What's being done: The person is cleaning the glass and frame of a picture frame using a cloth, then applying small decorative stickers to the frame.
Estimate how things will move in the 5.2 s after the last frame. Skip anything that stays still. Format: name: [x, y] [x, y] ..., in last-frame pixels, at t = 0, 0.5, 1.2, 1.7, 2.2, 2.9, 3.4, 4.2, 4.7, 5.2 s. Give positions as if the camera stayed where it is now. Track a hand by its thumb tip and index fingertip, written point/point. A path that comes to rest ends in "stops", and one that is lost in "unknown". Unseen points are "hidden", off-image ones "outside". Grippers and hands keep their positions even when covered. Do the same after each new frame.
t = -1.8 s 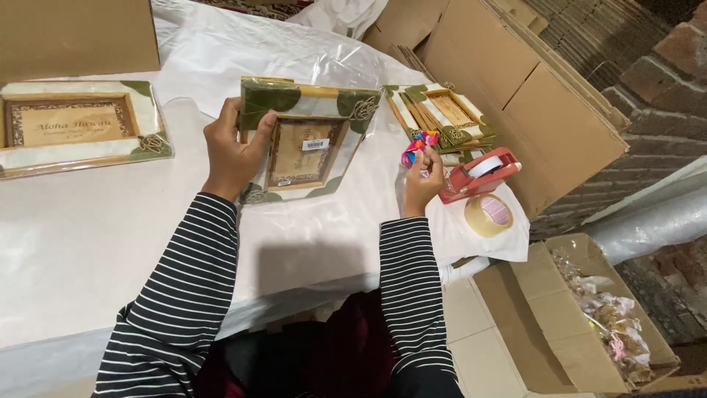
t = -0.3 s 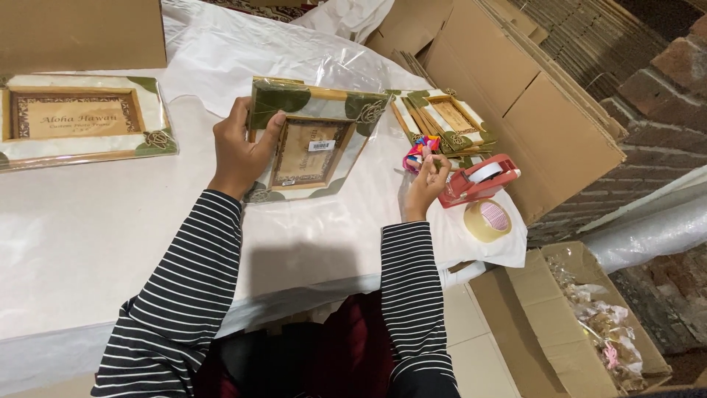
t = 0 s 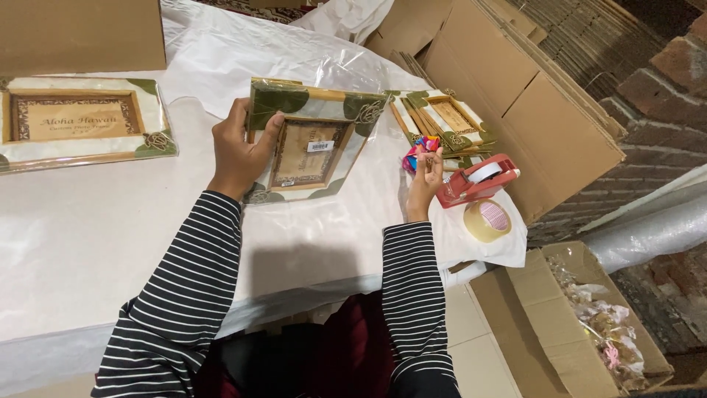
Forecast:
plastic-wrapped picture frame with barcode sticker: [309, 145] [310, 146] [313, 145] [313, 143] [319, 145] [324, 136] [317, 136] stops
left hand: [278, 113]/[266, 110] [280, 112]/[265, 110] [278, 115]/[266, 109] [281, 115]/[268, 107] [287, 116]/[271, 89] [313, 98]/[318, 93] [318, 95]/[315, 96] [314, 92]/[313, 94] [314, 86]/[311, 86] [314, 88]/[315, 72]
right hand: [422, 154]/[422, 155] [435, 154]/[430, 145] [467, 151]/[440, 154] [449, 95]/[426, 93] [359, 83]/[361, 79] [349, 73]/[350, 73] [348, 67]/[351, 69] [351, 77]/[358, 67] [346, 73]/[354, 68] [339, 83]/[346, 74]

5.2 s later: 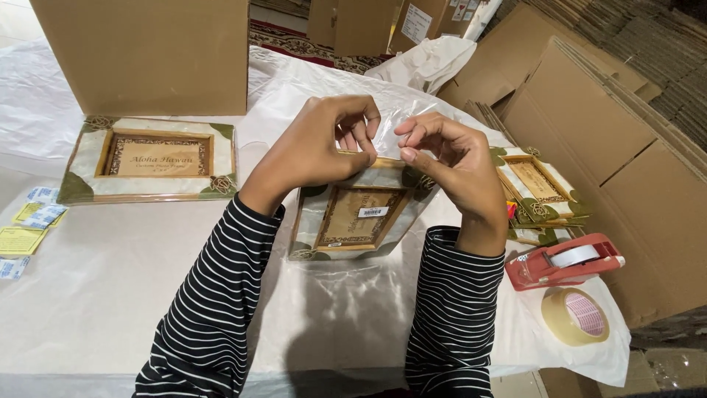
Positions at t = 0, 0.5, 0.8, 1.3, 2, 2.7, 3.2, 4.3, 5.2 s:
left hand: [369, 160]/[372, 142] [372, 156]/[368, 142] [371, 156]/[366, 140] [369, 157]/[363, 141] [371, 156]/[364, 140] [373, 158]/[369, 142] [371, 161]/[374, 145] [374, 157]/[381, 158] [381, 147]/[378, 152]
right hand: [398, 157]/[409, 147] [395, 155]/[402, 154] [397, 149]/[402, 148] [398, 138]/[406, 135] [387, 163]/[402, 132] [395, 154]/[413, 137] [392, 164]/[408, 135] [392, 158]/[408, 129] [354, 255]/[371, 249]

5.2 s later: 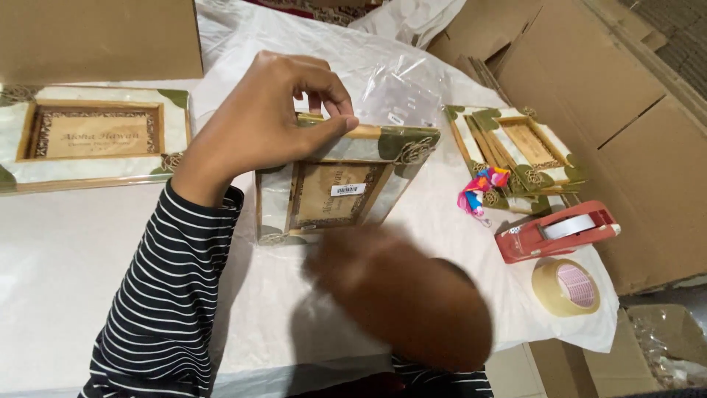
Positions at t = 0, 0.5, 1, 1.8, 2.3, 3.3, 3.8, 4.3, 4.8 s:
left hand: [352, 119]/[349, 126] [356, 126]/[354, 131] [364, 131]/[357, 130] [367, 133]/[359, 131] [365, 137]/[355, 134] [350, 136]/[358, 121] [348, 138]/[352, 120] [349, 137]/[358, 134] [354, 146]/[358, 146]
right hand: [322, 257]/[342, 250] [299, 388]/[268, 386] [367, 136]/[373, 114] [367, 129]/[368, 126] [363, 131]/[361, 125] [366, 133]/[381, 109] [368, 132]/[390, 105] [374, 123]/[393, 106] [378, 126]/[398, 118]

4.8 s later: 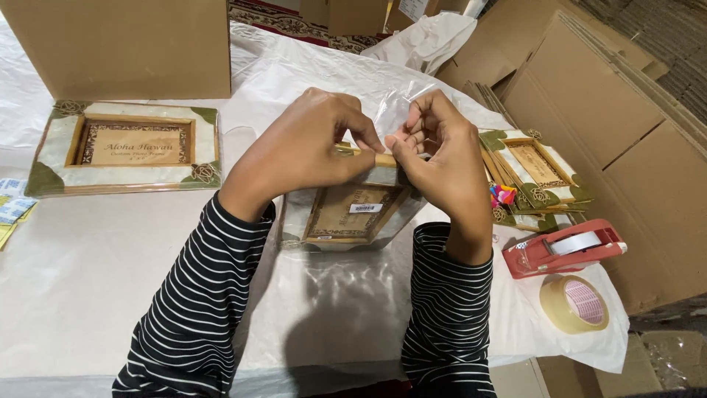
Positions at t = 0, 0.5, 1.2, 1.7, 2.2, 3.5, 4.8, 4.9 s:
plastic-wrapped picture frame with barcode sticker: [351, 205] [349, 204] [349, 205] [344, 209] [343, 208] [313, 173] [192, 111] [153, 106]
left hand: [372, 154]/[375, 156] [371, 174]/[377, 153] [372, 177]/[367, 152] [355, 185]/[356, 183] [334, 174]/[350, 139] [309, 118]/[303, 75] [168, 116]/[164, 89] [156, 111]/[117, 92]
right hand: [393, 138]/[411, 131] [393, 138]/[396, 139] [391, 131]/[388, 145] [398, 144]/[394, 141] [379, 186]/[375, 154] [386, 156]/[397, 114] [372, 122]/[372, 100] [374, 122]/[373, 99]

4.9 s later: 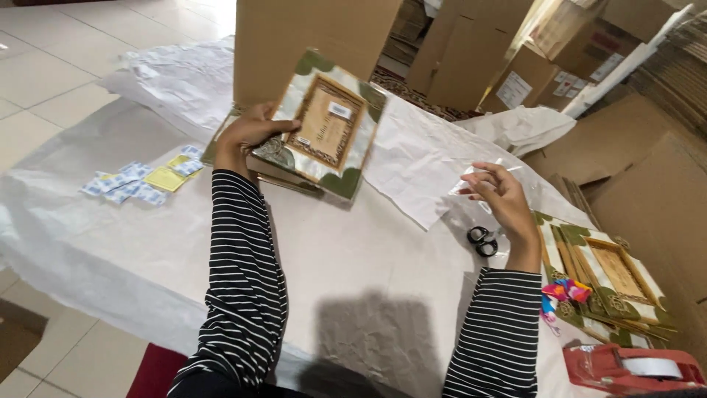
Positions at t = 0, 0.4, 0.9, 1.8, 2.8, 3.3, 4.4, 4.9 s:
plastic-wrapped picture frame with barcode sticker: [325, 125] [294, 126] [250, 42] [273, 139] [279, 135] stops
green and white picture frame: [619, 272] [619, 272] [619, 272] [619, 272] [619, 272] [619, 272] [419, 177] [411, 216]
left hand: [315, 129]/[287, 109] [280, 117]/[270, 117] [260, 67]/[205, 68] [286, 155]/[251, 158] [336, 163]/[328, 172] [403, 227]/[389, 235] [342, 162]/[360, 166] [381, 187]/[378, 209]
right hand: [471, 181]/[474, 163] [473, 180]/[478, 163] [482, 178]/[483, 162] [509, 183]/[511, 169] [638, 286]/[689, 319] [614, 283]/[648, 313] [488, 221]/[495, 210] [531, 268]/[566, 266]

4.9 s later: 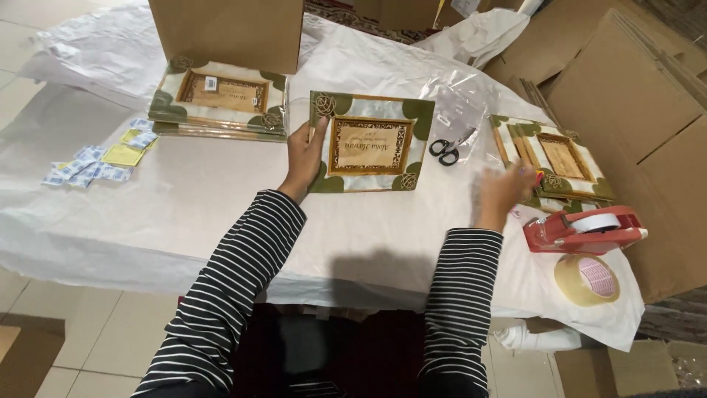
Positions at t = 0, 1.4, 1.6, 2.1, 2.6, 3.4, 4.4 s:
multicolored cloth: [537, 177] [343, 149] [326, 159] [393, 154] [360, 162] [420, 147] [420, 149]
left hand: [325, 117]/[328, 140] [340, 144]/[329, 134] [342, 149]/[331, 134] [347, 140]/[332, 130] [345, 144]/[334, 130] [348, 142]/[332, 125] [337, 143]/[340, 137]
right hand: [487, 168]/[516, 160] [352, 160]/[354, 155] [344, 171]/[344, 155] [400, 150]/[402, 139] [362, 163]/[365, 152] [417, 153]/[421, 139] [422, 151]/[426, 147]

